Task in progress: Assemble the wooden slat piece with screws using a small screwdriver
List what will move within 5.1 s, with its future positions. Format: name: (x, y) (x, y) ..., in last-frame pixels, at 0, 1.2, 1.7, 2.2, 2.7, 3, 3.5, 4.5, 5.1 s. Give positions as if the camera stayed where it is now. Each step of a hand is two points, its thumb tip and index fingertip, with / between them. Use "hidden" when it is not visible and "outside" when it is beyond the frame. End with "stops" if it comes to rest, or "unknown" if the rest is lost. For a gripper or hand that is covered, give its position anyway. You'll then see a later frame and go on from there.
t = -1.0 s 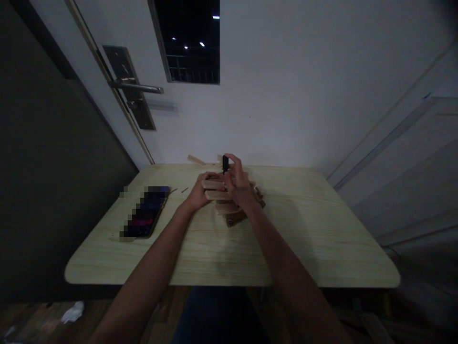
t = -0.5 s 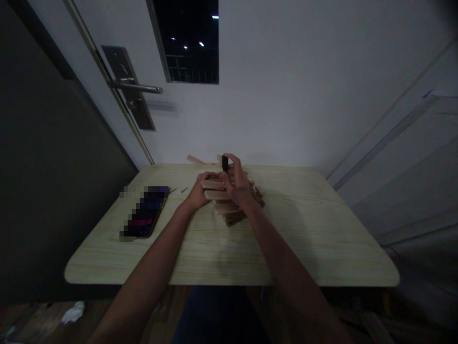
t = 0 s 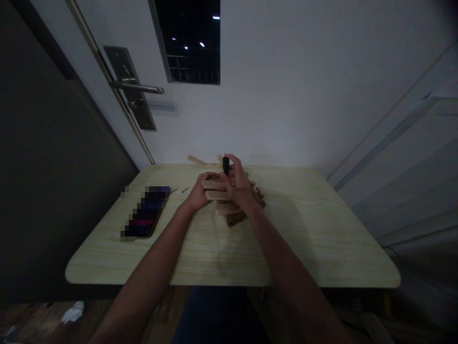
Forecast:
left hand: (223, 192)/(218, 179) (224, 193)/(219, 179) (224, 192)/(219, 179) (224, 192)/(219, 178) (224, 192)/(219, 179) (224, 193)/(219, 178) (225, 192)/(219, 178) (224, 195)/(220, 184) (226, 197)/(225, 187)

